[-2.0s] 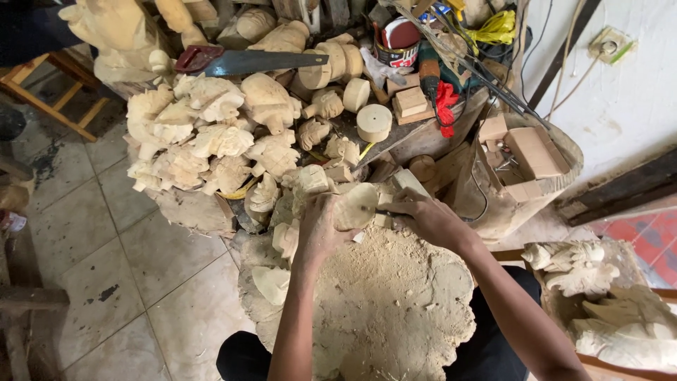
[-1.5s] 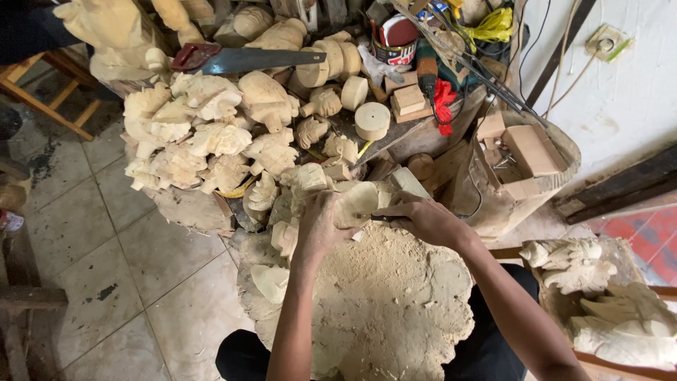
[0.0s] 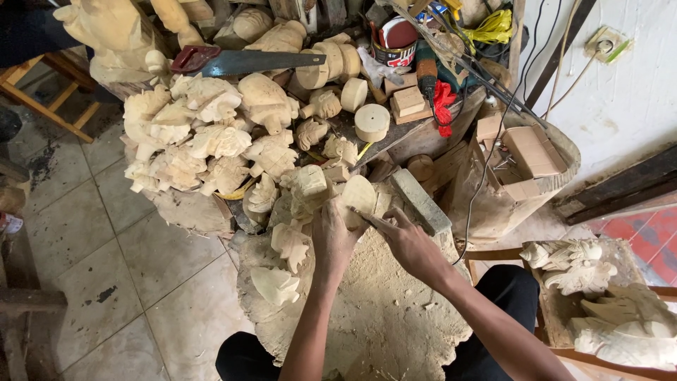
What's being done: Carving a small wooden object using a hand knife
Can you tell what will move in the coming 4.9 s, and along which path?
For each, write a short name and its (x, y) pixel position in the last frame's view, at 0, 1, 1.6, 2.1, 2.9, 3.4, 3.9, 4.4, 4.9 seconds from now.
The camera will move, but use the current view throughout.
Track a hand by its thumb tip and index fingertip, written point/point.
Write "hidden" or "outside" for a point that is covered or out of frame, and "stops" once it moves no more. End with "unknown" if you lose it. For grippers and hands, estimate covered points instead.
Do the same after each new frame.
left hand: (368, 228)/(340, 199) (365, 234)/(337, 184) (368, 234)/(335, 184) (368, 232)/(328, 179) (369, 232)/(330, 181) (366, 230)/(345, 194) (367, 230)/(343, 190) (365, 231)/(336, 189) (361, 231)/(339, 195)
right hand: (385, 233)/(373, 227) (380, 222)/(368, 213) (376, 222)/(365, 215) (373, 232)/(366, 229) (386, 227)/(375, 217) (386, 232)/(373, 220) (375, 233)/(365, 228) (376, 233)/(368, 224) (378, 233)/(373, 222)

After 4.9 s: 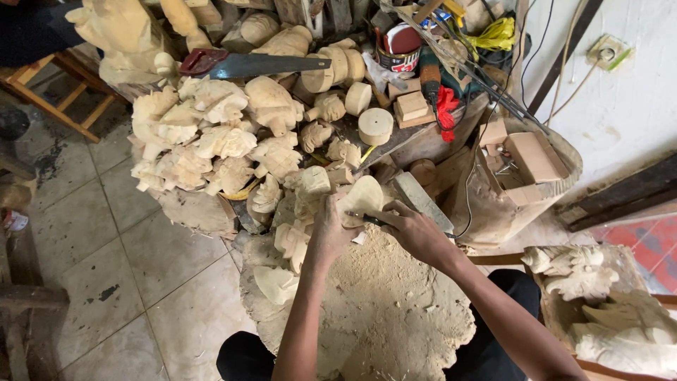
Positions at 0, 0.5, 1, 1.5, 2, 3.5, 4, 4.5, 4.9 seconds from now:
dark handheld carving tool: (379, 221) (378, 225) (376, 223) (378, 224) (388, 226) (385, 227) (396, 212) (393, 220) (400, 198)
right hand: (381, 232)/(376, 222) (386, 233)/(380, 229) (382, 232)/(379, 229) (386, 232)/(378, 229) (389, 236)/(381, 226) (386, 236)/(377, 222) (398, 224)/(391, 208) (394, 232)/(387, 216) (402, 208)/(394, 193)

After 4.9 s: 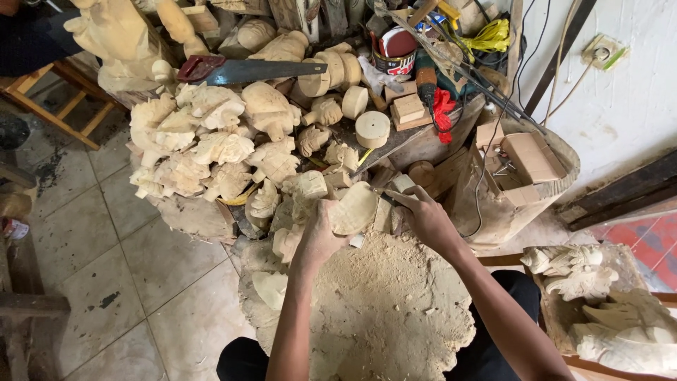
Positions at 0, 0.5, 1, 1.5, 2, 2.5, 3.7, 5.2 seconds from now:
dark handheld carving tool: (396, 201) (392, 215) (393, 205) (395, 210) (385, 229) (379, 231) (386, 220) (390, 226)
right hand: (398, 211)/(389, 196) (396, 223)/(387, 213) (398, 218)/(389, 203) (397, 221)/(390, 207) (388, 240)/(380, 226) (381, 243)/(375, 232) (391, 233)/(383, 218) (392, 237)/(384, 222)

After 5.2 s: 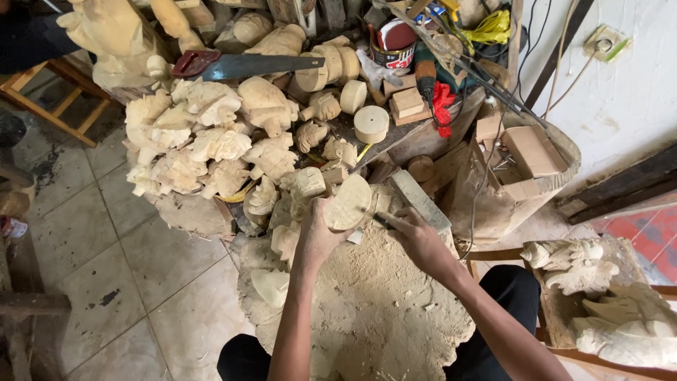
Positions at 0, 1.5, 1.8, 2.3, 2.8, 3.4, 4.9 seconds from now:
dark handheld carving tool: (388, 223) (388, 223) (384, 225) (376, 232) (384, 219) (376, 225) (365, 226)
left hand: (356, 234)/(331, 201) (356, 228)/(326, 199) (355, 232)/(326, 197) (355, 231)/(328, 197) (364, 233)/(339, 199) (370, 232)/(343, 205) (369, 234)/(344, 204)
right hand: (390, 235)/(382, 220) (393, 235)/(387, 222) (385, 241)/(379, 220) (380, 242)/(372, 231) (386, 230)/(378, 214) (375, 237)/(367, 223) (369, 237)/(362, 224)

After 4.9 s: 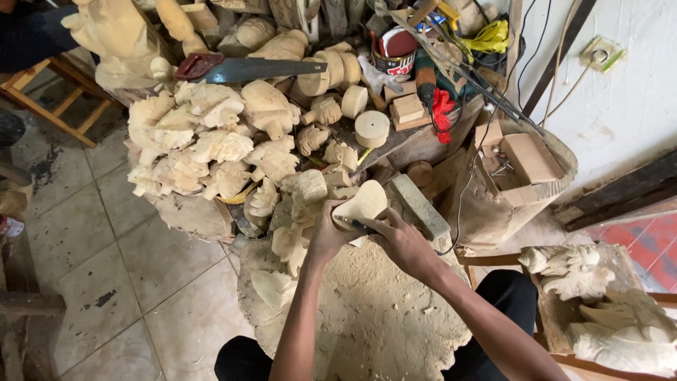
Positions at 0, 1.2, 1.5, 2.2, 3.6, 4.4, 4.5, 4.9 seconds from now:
dark handheld carving tool: (366, 228) (387, 203) (388, 197) (379, 207) (381, 222) (393, 219) (391, 216) (398, 215)
left hand: (370, 236)/(346, 205) (362, 238)/(345, 201) (356, 240)/(340, 208) (371, 234)/(347, 201) (368, 232)/(343, 201) (360, 230)/(336, 201) stops
right hand: (371, 238)/(363, 225) (389, 209)/(381, 194) (388, 208)/(382, 191) (382, 215)/(372, 199) (387, 232)/(377, 215) (390, 233)/(384, 216) (394, 231)/(389, 216) (399, 227)/(394, 211)

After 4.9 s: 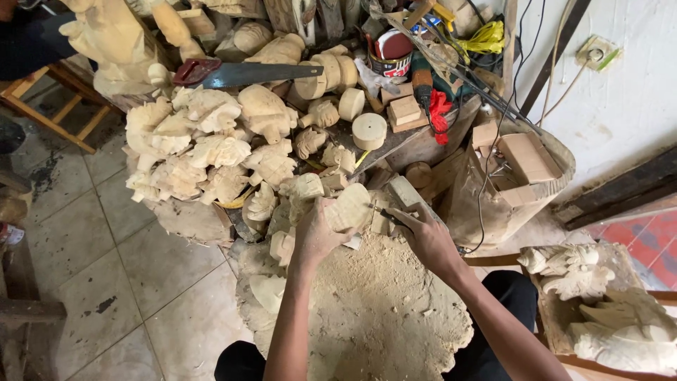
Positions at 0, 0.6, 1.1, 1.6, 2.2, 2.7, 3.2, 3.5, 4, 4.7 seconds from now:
dark handheld carving tool: (395, 218) (390, 225) (388, 224) (379, 231) (388, 210) (386, 205) (379, 216) (383, 212) (381, 216) (388, 209)
left hand: (353, 232)/(331, 202) (351, 232)/(329, 202) (354, 232)/(331, 203) (363, 232)/(339, 202) (359, 238)/(337, 205) (359, 236)/(331, 187) (367, 243)/(331, 185) (369, 243)/(335, 183) (366, 238)/(336, 187) (362, 242)/(344, 204)
right hand: (397, 230)/(391, 214) (396, 238)/(387, 225) (391, 236)/(383, 221) (381, 241)/(372, 223) (391, 220)/(386, 202) (385, 214)/(379, 197) (379, 223)/(370, 207) (386, 223)/(377, 206) (384, 226)/(374, 208) (386, 217)/(380, 200)

